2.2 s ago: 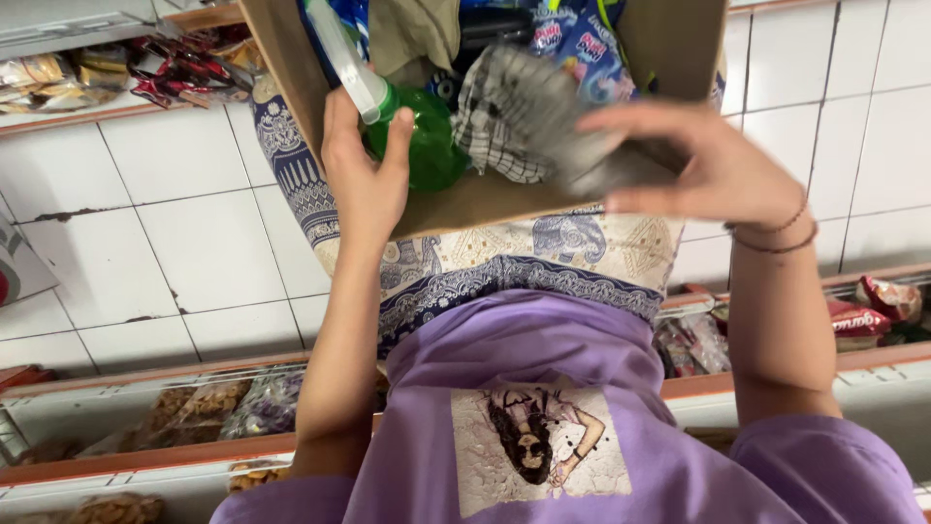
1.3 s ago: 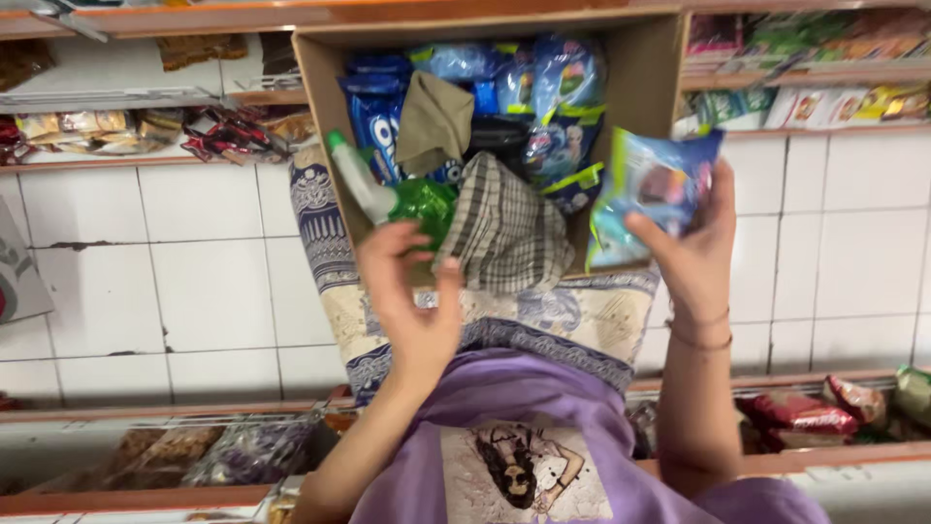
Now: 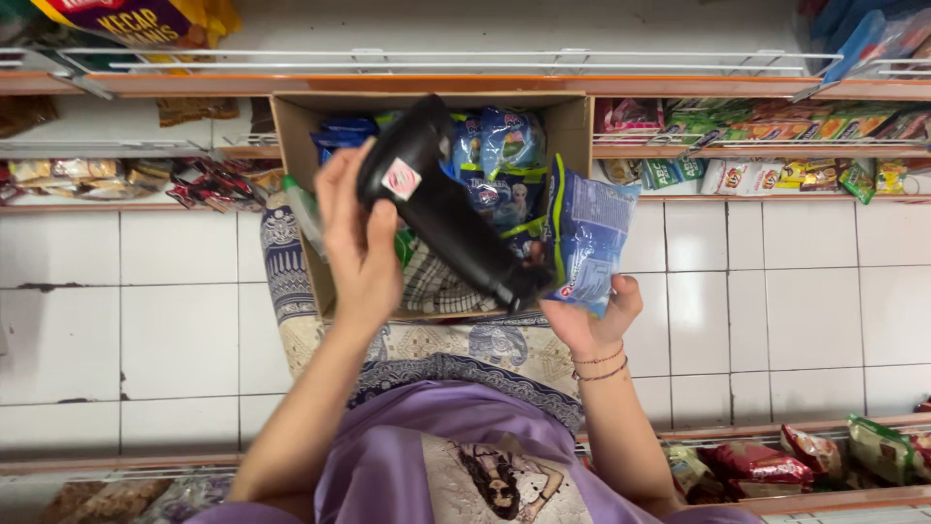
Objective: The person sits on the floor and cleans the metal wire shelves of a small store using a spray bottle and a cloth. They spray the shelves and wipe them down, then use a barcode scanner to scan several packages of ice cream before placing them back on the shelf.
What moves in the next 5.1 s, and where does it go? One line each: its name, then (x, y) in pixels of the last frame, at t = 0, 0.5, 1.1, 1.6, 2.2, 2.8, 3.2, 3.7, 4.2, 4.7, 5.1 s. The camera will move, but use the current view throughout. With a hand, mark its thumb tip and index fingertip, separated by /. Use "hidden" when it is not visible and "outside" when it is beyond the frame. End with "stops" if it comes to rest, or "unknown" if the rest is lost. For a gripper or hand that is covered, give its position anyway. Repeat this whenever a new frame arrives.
black barcode scanner: (444, 204) (434, 269) (413, 265) (452, 296) (411, 270) (397, 235) (403, 229) (552, 129) (574, 100) (573, 126) (568, 127)
blue Frozen snack packet: (589, 237) (543, 237) (513, 204) (522, 213) (545, 198) (480, 241) (503, 189) (682, 75) (712, 27) (684, 30) (671, 38)
left hand: (391, 199)/(373, 149) (401, 253)/(414, 195) (402, 314)/(403, 262) (425, 335)/(434, 278) (440, 331)/(443, 208) (423, 285)/(426, 209) (430, 256)/(433, 184) (568, 179)/(565, 84) (595, 137)/(592, 50) (586, 149)/(595, 110) (581, 151)/(593, 100)
right hand: (622, 276)/(567, 228) (588, 266)/(518, 218) (556, 237)/(545, 183) (561, 215)/(521, 206) (567, 217)/(553, 180) (473, 290)/(523, 205) (537, 249)/(557, 193) (662, 136)/(701, 92) (712, 58)/(760, 21) (710, 42)/(774, 9) (710, 45)/(735, 17)

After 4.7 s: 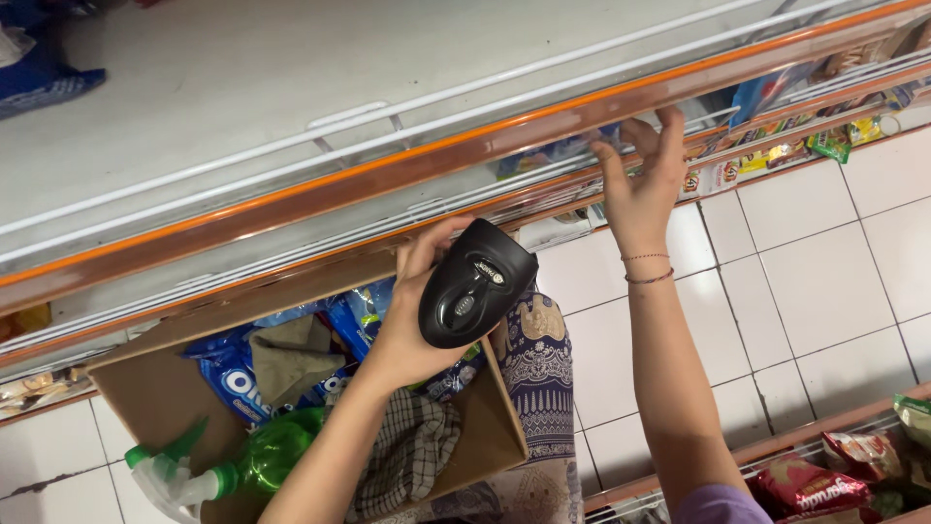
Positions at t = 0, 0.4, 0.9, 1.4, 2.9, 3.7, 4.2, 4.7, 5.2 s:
black barcode scanner: (477, 284) (469, 286) (292, 438) (210, 494) (305, 492) stops
olive green cloth: (295, 361) (295, 361) (295, 361) (295, 361) (282, 323) (256, 353) outside outside (293, 405)
blue Frozen snack packet: (560, 150) (552, 155) (509, 145) hidden hidden hidden hidden hidden hidden
blue Frozen snack packet: (372, 310) (372, 310) (372, 310) (354, 281) (477, 419) (436, 479) (288, 471) (375, 439) (301, 516)
left hand: (491, 327)/(487, 282) (486, 332)/(480, 272) (374, 447)/(356, 417) (309, 502)/(295, 485) (256, 348)/(212, 308) (249, 407)/(224, 387) outside outside (219, 487)/(284, 454)
right hand: (597, 142)/(650, 99) (599, 142)/(613, 111) (519, 301)/(523, 276) (354, 327)/(359, 314) (522, 390)/(476, 372) (529, 464)/(433, 423) outside/(363, 453) (436, 429)/(383, 380) (325, 497)/(324, 436)

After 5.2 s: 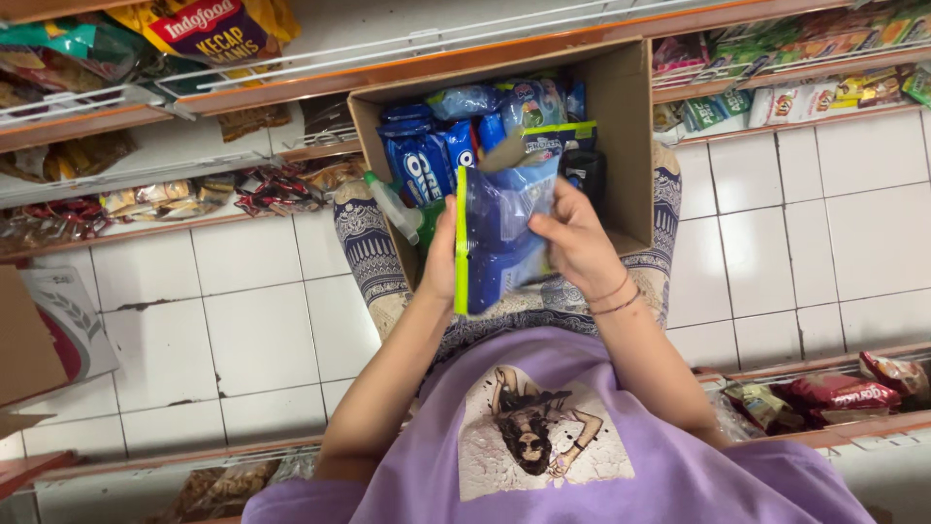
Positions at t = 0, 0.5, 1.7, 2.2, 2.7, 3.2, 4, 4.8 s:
checkered cloth: hidden hidden (498, 217) (546, 171) (526, 191) (476, 181) (530, 192) (467, 180)
black barcode scanner: (585, 172) (585, 172) (585, 172) hidden hidden hidden hidden (556, 180)
olive green cloth: (503, 151) (535, 166) (449, 142) stops
blue Frozen snack packet: (506, 233) (582, 164) (633, 166) (619, 183) (576, 152) (577, 163) (590, 169) (671, 201)
left hand: (447, 194)/(492, 187) (541, 231)/(548, 178) (489, 217)/(477, 193) (575, 258)/(576, 203) (547, 261)/(546, 224) (493, 252)/(452, 166) (555, 281)/(563, 234) (534, 215)/(529, 172)
right hand: (535, 215)/(530, 177) (553, 202)/(554, 159) (678, 170)/(650, 146) (586, 224)/(570, 177) (615, 169)/(574, 118) (601, 173)/(578, 142) (602, 174)/(555, 162) (655, 241)/(678, 190)

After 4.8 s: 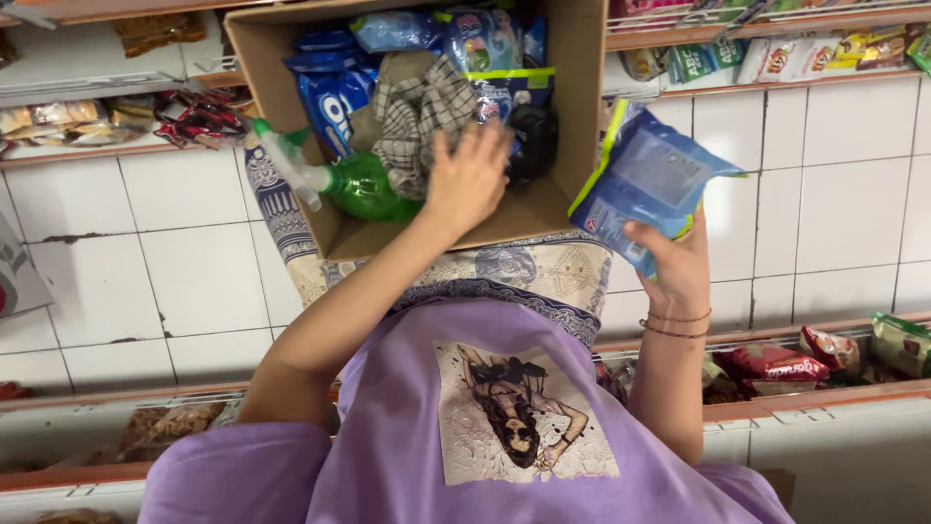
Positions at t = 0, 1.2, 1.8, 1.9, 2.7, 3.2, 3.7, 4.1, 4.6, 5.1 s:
black barcode scanner: (531, 143) (564, 228) (589, 255) (589, 256) (544, 192) (581, 180) (766, 134) outside outside outside
blue Frozen snack packet: (650, 182) (635, 162) (638, 156) (631, 156) (664, 134) (732, 144) (915, 82) outside outside outside
left hand: (502, 180)/(500, 132) (533, 280)/(547, 214) (543, 298)/(554, 246) (544, 299)/(555, 247) (546, 279)/(573, 212) (566, 265)/(579, 194) (715, 206)/(753, 119) (856, 84)/outside (866, 39)/outside (853, 35)/outside
right hand: (627, 226)/(659, 170) (635, 210)/(669, 152) (631, 208)/(671, 137) (634, 202)/(656, 145) (648, 203)/(672, 180) (656, 238)/(701, 213) (803, 148)/(855, 107) outside outside outside

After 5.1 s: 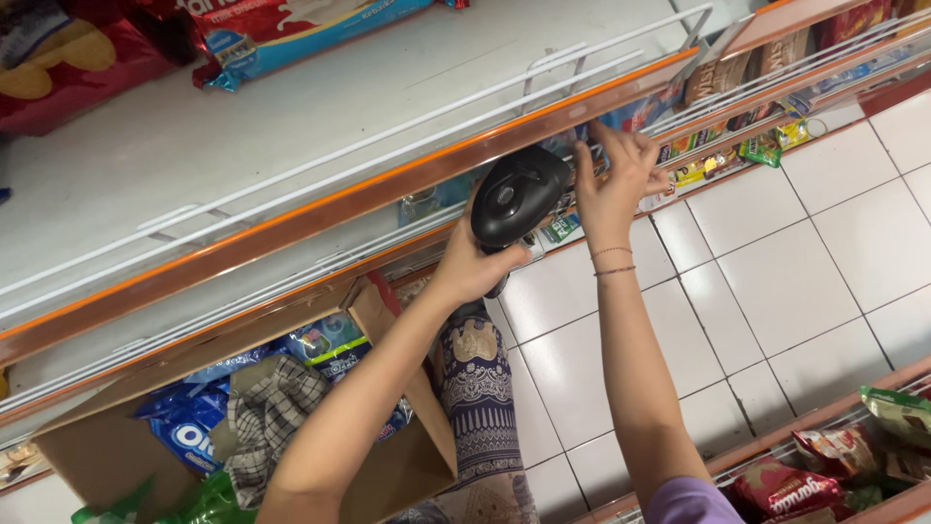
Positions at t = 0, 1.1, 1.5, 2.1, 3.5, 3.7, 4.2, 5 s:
black barcode scanner: (518, 198) (291, 485) (238, 516) (240, 508) outside outside outside (277, 407)
blue Frozen snack packet: (589, 138) (486, 150) stops
blue Frozen snack packet: (246, 504) (246, 504) (251, 458) (226, 492) (249, 465) (259, 452) outside (274, 394)
left hand: (528, 254)/(504, 171) (317, 521)/outside outside outside outside outside outside (322, 458)/(268, 367)
right hand: (575, 147)/(594, 123) (409, 423)/(403, 409) (338, 427)/(327, 409) (356, 443)/(343, 437) (355, 429)/(359, 387) (362, 429)/(370, 386) (340, 455)/(349, 412) (421, 332)/(427, 307)

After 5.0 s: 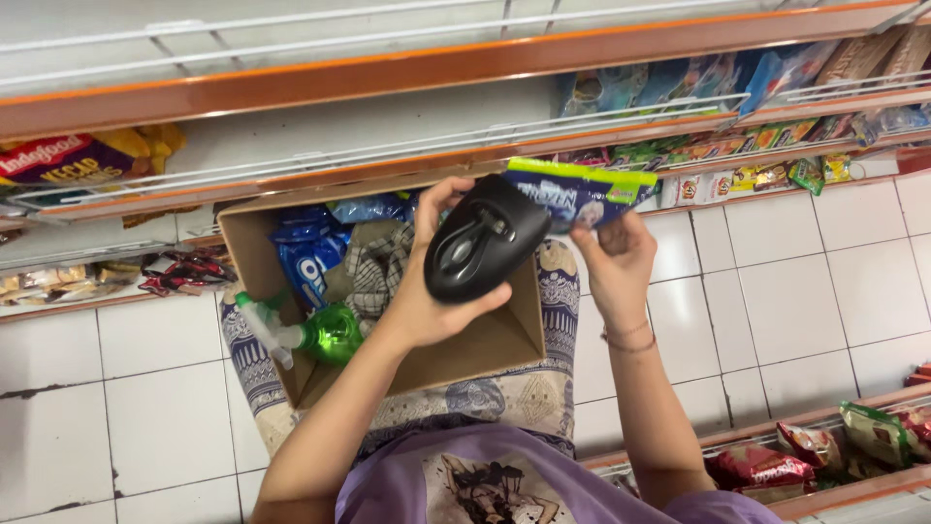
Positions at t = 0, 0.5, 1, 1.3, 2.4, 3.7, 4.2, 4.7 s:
black barcode scanner: (484, 240) (492, 139) (493, 136) (500, 157) (349, 322) (425, 300) stops
olive green cloth: (367, 240) (367, 240) (367, 240) (367, 240) (367, 240) (367, 240) (373, 209) (422, 231)
blue Frozen snack packet: (579, 196) (584, 101) (564, 108) (541, 116) hidden hidden hidden hidden
blue Frozen snack packet: hidden hidden hidden hidden (451, 205) (536, 285) (515, 292) (491, 293)
left hand: (512, 295)/(485, 204) (511, 192)/(504, 158) (512, 186)/(518, 146) (518, 218)/(520, 176) (394, 348)/(385, 349) (428, 252)/(425, 243) (361, 217)/(352, 211) (395, 236)/(380, 233)
right hand: (573, 229)/(588, 208) (578, 125)/(597, 103) (570, 110)/(594, 101) (572, 107)/(587, 99) (445, 215)/(417, 181) (573, 267)/(544, 254) (545, 272)/(525, 264) (532, 266)/(499, 260)

